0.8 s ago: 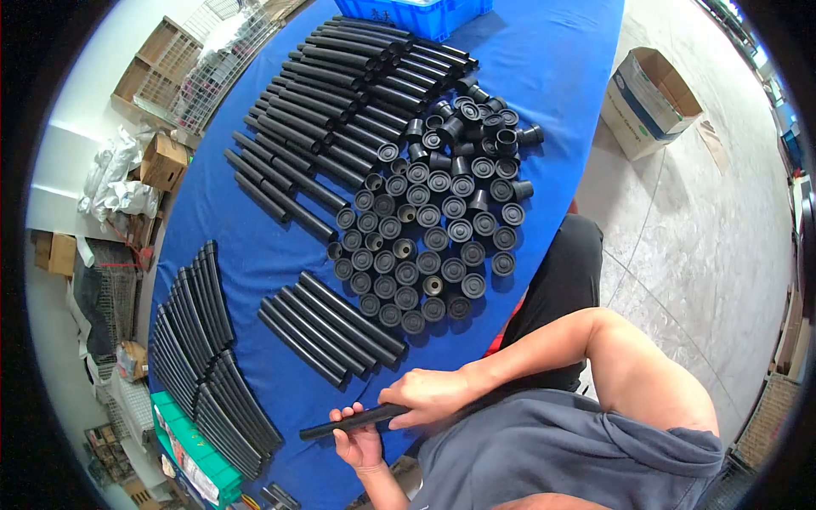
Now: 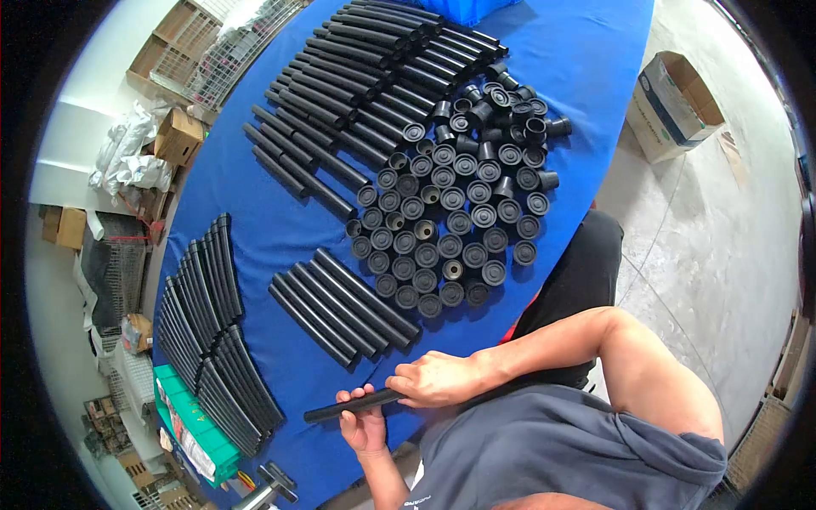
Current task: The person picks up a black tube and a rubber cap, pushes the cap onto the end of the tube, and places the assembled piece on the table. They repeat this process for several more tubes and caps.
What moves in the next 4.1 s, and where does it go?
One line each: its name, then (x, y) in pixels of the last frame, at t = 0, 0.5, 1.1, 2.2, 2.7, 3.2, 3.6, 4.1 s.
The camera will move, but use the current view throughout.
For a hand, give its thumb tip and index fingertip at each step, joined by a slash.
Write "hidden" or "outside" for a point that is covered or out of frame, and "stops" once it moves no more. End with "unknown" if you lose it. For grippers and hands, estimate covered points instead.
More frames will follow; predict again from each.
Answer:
right hand: (405, 404)/(403, 388) (408, 400)/(400, 385) (408, 408)/(397, 386) (405, 404)/(385, 385) stops

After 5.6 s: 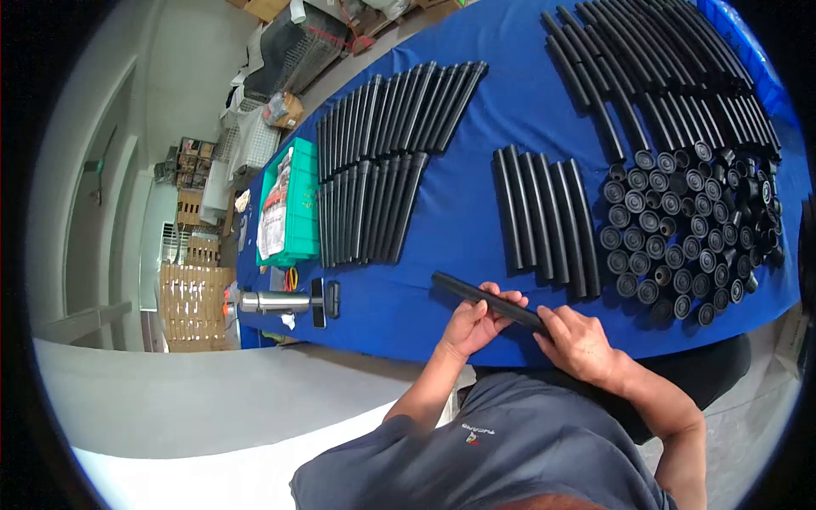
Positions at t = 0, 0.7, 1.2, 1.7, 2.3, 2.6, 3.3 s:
black tube with rubber cap: (497, 305) (497, 304) (502, 308) (504, 318) (481, 99) (483, 88) (486, 85)
left hand: (483, 305)/(496, 290) (482, 305)/(495, 290) (479, 305)/(493, 291) (499, 341)/(510, 314) (473, 126)/(461, 108) (483, 103)/(472, 96) (498, 83)/(484, 67)
right hand: (537, 344)/(544, 314) (540, 340)/(544, 309) (540, 335)/(545, 316) (545, 339)/(545, 322) (538, 357)/(541, 328) stops

